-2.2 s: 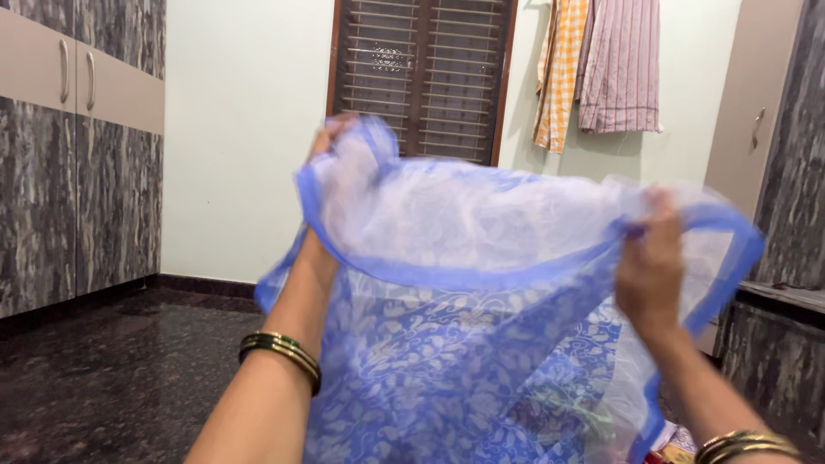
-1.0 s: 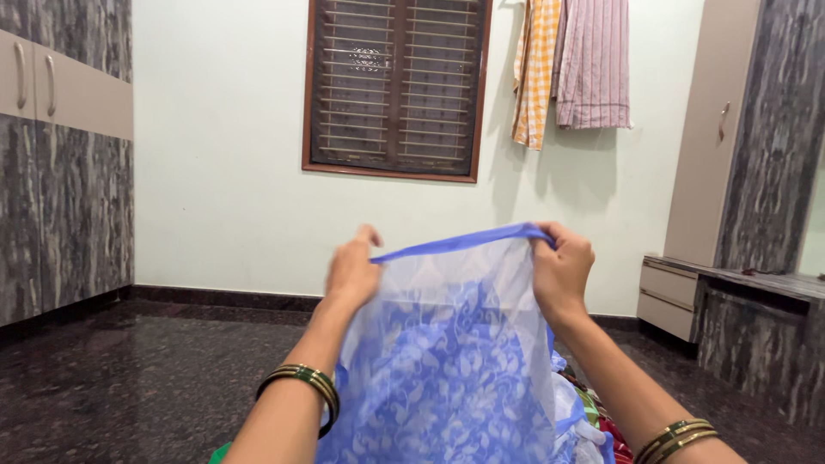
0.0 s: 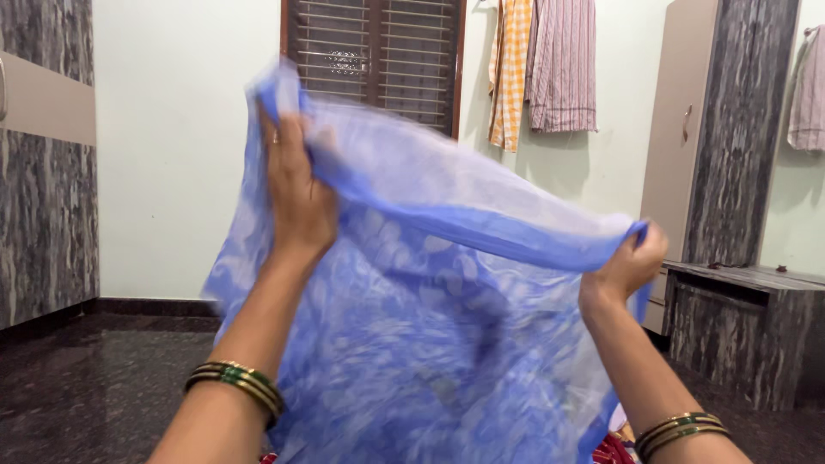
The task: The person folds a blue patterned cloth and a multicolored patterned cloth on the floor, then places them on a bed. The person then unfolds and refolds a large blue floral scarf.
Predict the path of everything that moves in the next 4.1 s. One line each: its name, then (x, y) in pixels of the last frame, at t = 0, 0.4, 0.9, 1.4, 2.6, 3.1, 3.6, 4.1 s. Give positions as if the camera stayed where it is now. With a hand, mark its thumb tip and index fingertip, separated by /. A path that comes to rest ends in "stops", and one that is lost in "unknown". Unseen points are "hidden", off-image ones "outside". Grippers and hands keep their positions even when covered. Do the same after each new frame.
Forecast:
blue floral scarf: (425, 322) (447, 379) (434, 377) (438, 374) (421, 371) (440, 384) (438, 377) (419, 395)
left hand: (324, 136)/(293, 99) (312, 227)/(323, 234) (440, 237)/(420, 245) (344, 338)/(342, 334) (322, 282)/(312, 285) (410, 278)/(415, 267) (352, 285)/(348, 288) (430, 253)/(428, 261)
right hand: (633, 227)/(624, 237) (578, 283)/(610, 270) (434, 261)/(429, 260) (555, 209)/(549, 202) (518, 224)/(510, 227) (447, 246)/(443, 254) (593, 228)/(590, 239) (424, 271)/(416, 272)

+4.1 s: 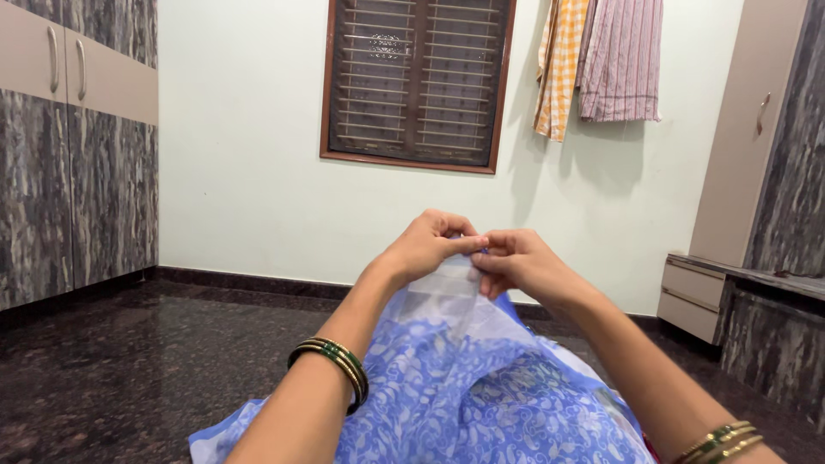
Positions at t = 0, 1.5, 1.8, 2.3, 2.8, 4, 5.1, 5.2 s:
blue floral scarf: (464, 380) (452, 351) (474, 368) (467, 351) (450, 365) (445, 359) (450, 360) (470, 368)
left hand: (486, 241)/(481, 249) (363, 246)/(347, 237) (457, 238)/(449, 218) (379, 252)/(385, 244) (399, 206)/(400, 218) (306, 235)/(312, 243) (461, 222)/(457, 218) (474, 228)/(470, 223)
right hand: (478, 259)/(468, 259) (693, 230)/(688, 231) (528, 216)/(521, 217) (573, 169)/(571, 170) (627, 226)/(629, 229) (622, 251)/(616, 246) (495, 240)/(493, 216) (486, 241)/(483, 228)

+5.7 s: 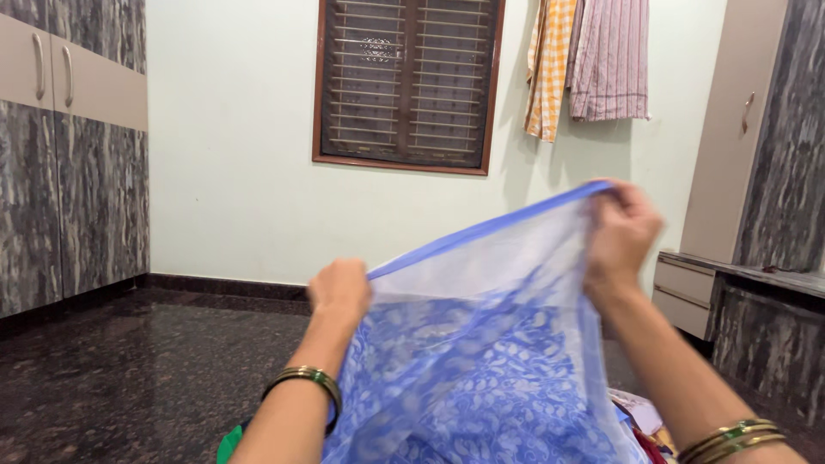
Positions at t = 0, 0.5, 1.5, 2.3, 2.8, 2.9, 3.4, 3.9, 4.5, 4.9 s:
blue floral scarf: (477, 354) (460, 373) (461, 374) (474, 368) (459, 367) (466, 365) (479, 366) (469, 372) stops
left hand: (358, 280)/(357, 283) (283, 165)/(291, 155) (463, 233)/(452, 240) (335, 230)/(322, 223) (480, 232)/(477, 230) (476, 232)/(468, 230) (475, 230)/(475, 233) (473, 229)/(475, 233) (320, 173)/(322, 174) (294, 196)/(301, 202)
right hand: (600, 191)/(592, 183) (615, 264)/(612, 263) (490, 236)/(487, 216) (667, 255)/(659, 242) (475, 245)/(468, 242) (484, 243)/(480, 239) (481, 261)/(481, 243) (474, 257)/(476, 254) (560, 328)/(565, 322) (541, 266)/(535, 279)

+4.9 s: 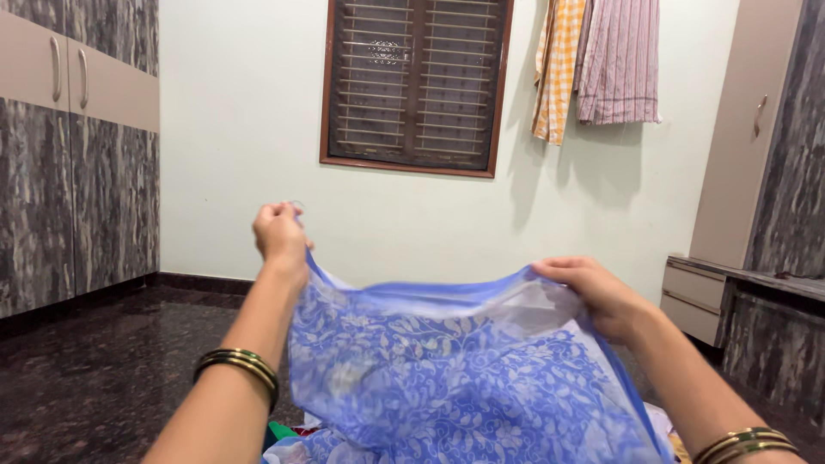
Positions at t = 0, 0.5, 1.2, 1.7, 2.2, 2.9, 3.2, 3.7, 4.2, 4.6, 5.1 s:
blue floral scarf: (464, 380) (473, 385) (459, 384) (460, 373) (451, 392) (442, 385) (454, 382) (456, 397) (459, 403) (442, 388) (440, 372)
left hand: (291, 202)/(298, 209) (489, 239)/(471, 265) (438, 224)/(432, 225) (338, 229)/(336, 239) (421, 262)/(421, 254) (399, 189)/(395, 198) (336, 195)/(324, 213) (374, 234)/(376, 226) (468, 262)/(460, 273) (385, 192)/(378, 206) (287, 198)/(274, 217)
right hand: (535, 271)/(529, 284) (471, 247)/(460, 249) (555, 351)/(549, 343) (608, 240)/(595, 232) (492, 257)/(489, 271) (515, 349)/(511, 342) (558, 288)/(553, 290) (499, 259)/(500, 270) (466, 246)/(464, 258) (521, 322)/(520, 319) (585, 255)/(580, 251)

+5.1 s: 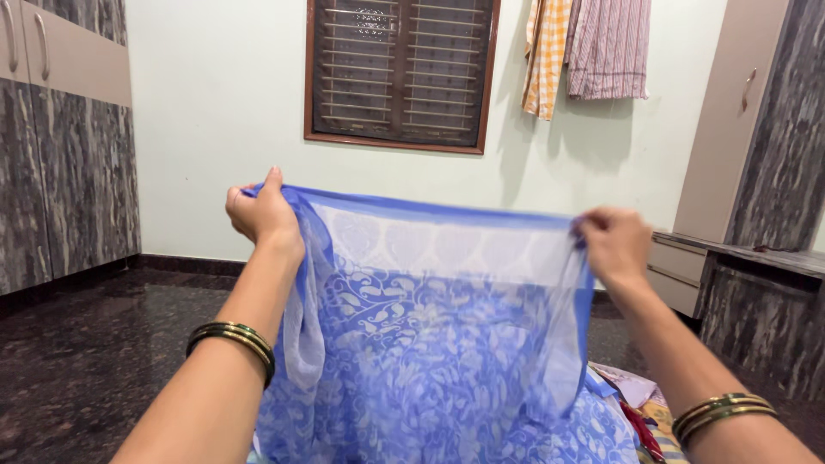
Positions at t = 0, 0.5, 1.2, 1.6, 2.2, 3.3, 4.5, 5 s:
blue floral scarf: (432, 342) (432, 362) (437, 360) (404, 358) (416, 355) (429, 354) (430, 357) (460, 361)
left hand: (275, 168)/(263, 188) (307, 190)/(290, 195) (424, 209)/(422, 221) (309, 146)/(309, 163) (277, 165)/(271, 185) (404, 163)/(407, 171) (371, 182)/(356, 189) (452, 231)/(453, 239)
right hand: (578, 227)/(573, 223) (509, 254)/(521, 266) (454, 240)/(455, 244) (500, 343)/(499, 341) (522, 267)/(520, 274) (470, 283)/(469, 276) (491, 221)/(490, 229) (454, 218)/(449, 228)

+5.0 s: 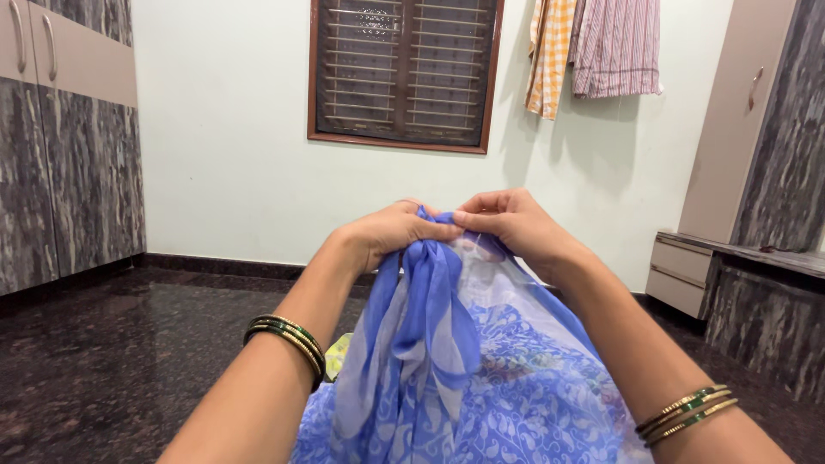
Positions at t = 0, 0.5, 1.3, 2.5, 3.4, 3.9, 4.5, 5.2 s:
blue floral scarf: (464, 361) (430, 353) (428, 353) (393, 351) (429, 359) (426, 354) (433, 344) (438, 355)
left hand: (456, 230)/(457, 239) (348, 157)/(337, 174) (326, 164)/(305, 192) (311, 137)/(299, 152) (403, 220)/(419, 204) (411, 187)/(405, 181) (321, 176)/(306, 178) (390, 214)/(399, 202)
right hand: (458, 217)/(453, 227) (521, 305)/(523, 303) (536, 221)/(528, 229) (533, 325)/(531, 323) (463, 215)/(460, 227) (469, 269)/(462, 265) (571, 228)/(560, 232) (478, 231)/(477, 241)

